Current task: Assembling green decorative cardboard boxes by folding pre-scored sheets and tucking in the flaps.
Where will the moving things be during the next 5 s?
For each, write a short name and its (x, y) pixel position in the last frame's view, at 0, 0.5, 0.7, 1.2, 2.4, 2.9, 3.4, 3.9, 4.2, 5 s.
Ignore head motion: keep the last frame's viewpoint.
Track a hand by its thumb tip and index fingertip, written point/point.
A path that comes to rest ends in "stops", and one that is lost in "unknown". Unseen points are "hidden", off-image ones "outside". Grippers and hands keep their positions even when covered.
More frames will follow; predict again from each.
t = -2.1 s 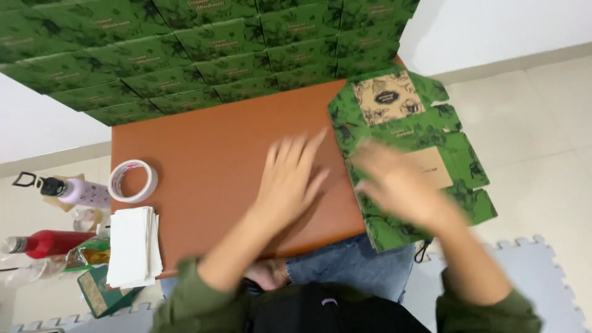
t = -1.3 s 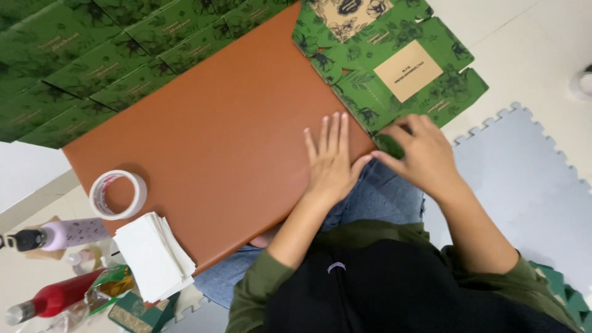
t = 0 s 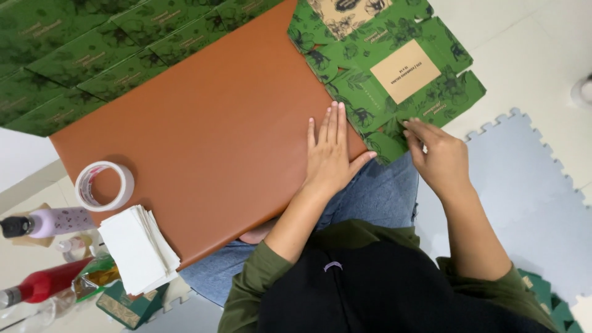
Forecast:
green cardboard box sheet: (388, 60) (332, 86) (307, 98) (196, 160) (213, 180) (218, 178) (229, 175) (222, 181) stops
left hand: (376, 155)/(342, 107) (356, 196)/(310, 146) (296, 218)/(280, 202) (199, 234)/(198, 236) (201, 266)/(203, 237) (222, 197)/(170, 178) (255, 188)/(233, 158) (248, 201)/(217, 176) (243, 192)/(220, 163) (256, 190)/(240, 160)

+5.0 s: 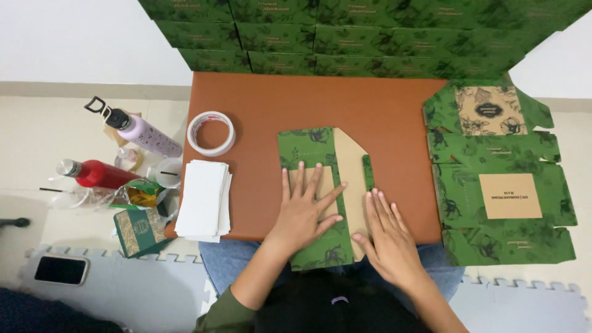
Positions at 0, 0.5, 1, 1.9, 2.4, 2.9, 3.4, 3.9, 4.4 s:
green cardboard box sheet: (328, 196) (346, 194) (344, 192) (320, 193) (339, 182) (334, 148) (348, 157) (355, 157) (359, 152)
left hand: (343, 219)/(343, 186) (375, 239)/(358, 211) (310, 233)/(306, 195) (306, 235)/(295, 198) (313, 250)/(306, 211) (324, 219)/(329, 187) (308, 231)/(313, 230) (333, 245)/(323, 229) (368, 233)/(349, 216)
right hand: (355, 233)/(370, 194) (399, 206)/(396, 193) (399, 215)/(418, 177) (321, 174)/(338, 134) (408, 173)/(419, 178) (368, 122)/(385, 85) (403, 238)/(383, 224) (405, 243)/(427, 228) (383, 236)/(377, 221)

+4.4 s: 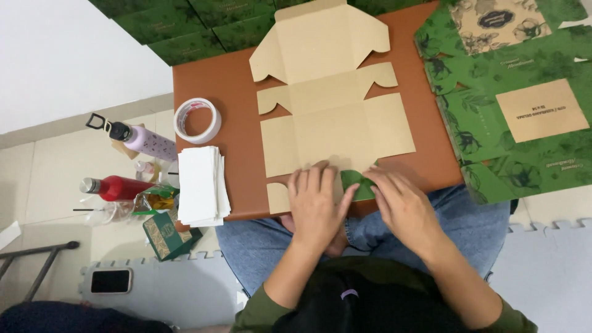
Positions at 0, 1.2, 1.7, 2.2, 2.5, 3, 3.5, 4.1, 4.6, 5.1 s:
green cardboard box sheet: (328, 106) (319, 112) (319, 111) (317, 113) (310, 114) (313, 121) (317, 116) (318, 111) stops
left hand: (358, 186)/(334, 173) (366, 188)/(345, 153) (366, 187)/(345, 153) (358, 181)/(342, 159) (343, 218)/(329, 172) (311, 214)/(297, 185) (309, 204)/(281, 185) (313, 209)/(313, 174) outside (322, 292)/(320, 303)
right hand: (376, 186)/(365, 172) (352, 127)/(350, 102) (354, 125)/(343, 96) (341, 116)/(338, 95) (355, 175)/(347, 150) (352, 179)/(347, 156) (322, 219)/(314, 178) (324, 215)/(322, 166) (318, 216)/(323, 166) (322, 216)/(323, 168)

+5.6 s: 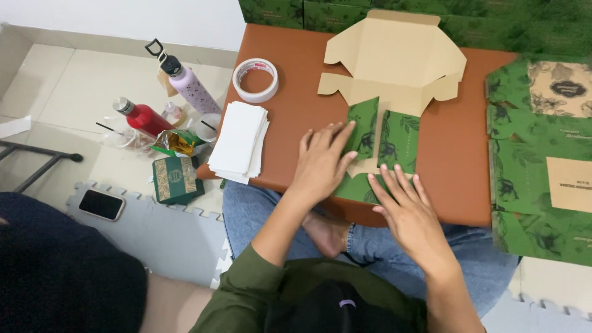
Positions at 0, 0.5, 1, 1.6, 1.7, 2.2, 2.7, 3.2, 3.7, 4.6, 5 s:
green cardboard box sheet: (388, 106) (384, 130) (386, 132) (386, 132) (386, 132) (388, 132) (387, 131) (399, 138) (388, 137) (380, 129) (379, 126)
left hand: (352, 156)/(350, 128) (357, 161)/(342, 144) (362, 153)/(351, 121) (363, 113)/(356, 97) (364, 114)/(354, 95) (360, 114)/(368, 80) (368, 79)/(385, 60) (340, 83)/(339, 64) (351, 164)/(380, 136) (387, 167)/(379, 167) (386, 169)/(379, 169)
right hand: (374, 208)/(368, 176) (374, 238)/(369, 211) (390, 176)/(427, 147) (415, 141)/(419, 126) (421, 132)/(420, 120) (415, 120)/(429, 84) (409, 96)/(413, 64) (483, 68)/(480, 40) (416, 247)/(426, 221) (423, 205)/(426, 206) (413, 193)/(416, 190)

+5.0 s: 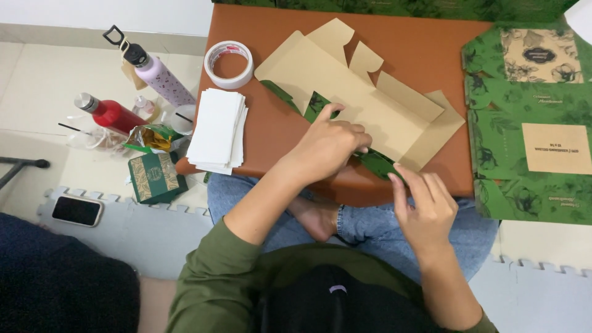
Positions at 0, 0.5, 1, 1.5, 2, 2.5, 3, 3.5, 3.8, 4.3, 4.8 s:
green cardboard box sheet: (356, 106) (357, 107) (355, 112) (375, 119) (369, 137) (372, 136) (371, 129) (382, 126) (380, 129) (381, 114) (374, 111)
left hand: (366, 149)/(360, 150) (364, 149)/(361, 151) (371, 172)/(383, 167) (315, 182)/(329, 157) (315, 201)/(309, 201) (325, 194)/(320, 196) (326, 181)/(318, 179) (328, 180)/(321, 182) (325, 178)/(319, 181) (326, 180)/(318, 183) (332, 184)/(326, 179)
right hand: (394, 171)/(396, 168) (390, 169)/(389, 166) (433, 174)/(424, 155) (379, 225)/(379, 215) (349, 191)/(348, 181) (347, 185)/(347, 188) (407, 179)/(416, 154) (390, 174)/(383, 174) (400, 177)/(390, 173) (366, 170)/(359, 169) (346, 178)/(338, 169)

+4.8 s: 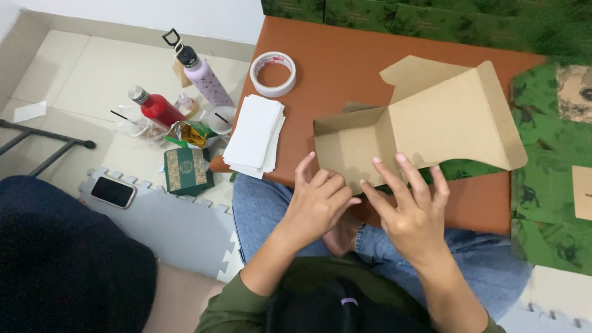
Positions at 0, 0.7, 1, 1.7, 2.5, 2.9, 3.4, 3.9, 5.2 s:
green cardboard box sheet: (407, 128) (414, 119) (409, 111) (410, 115) (420, 119) stops
white paper sheet: (253, 133) (253, 133) (253, 133) (253, 133) (253, 133) (253, 133) (245, 127) (239, 128) (401, 151)
left hand: (357, 197)/(351, 191) (379, 242)/(390, 213) (368, 185)/(391, 168) (389, 167)/(391, 169) (343, 195)/(343, 172) (220, 167)/(237, 146) (218, 160)/(230, 145) (237, 158)/(238, 154) (377, 137)/(377, 138)
right hand: (372, 192)/(365, 182) (434, 210)/(448, 177) (422, 201)/(414, 175) (411, 190)/(399, 174) (399, 203)/(413, 181) (249, 168)/(244, 157) (252, 155)/(245, 154) (246, 155)/(243, 146) (432, 141)/(429, 149)

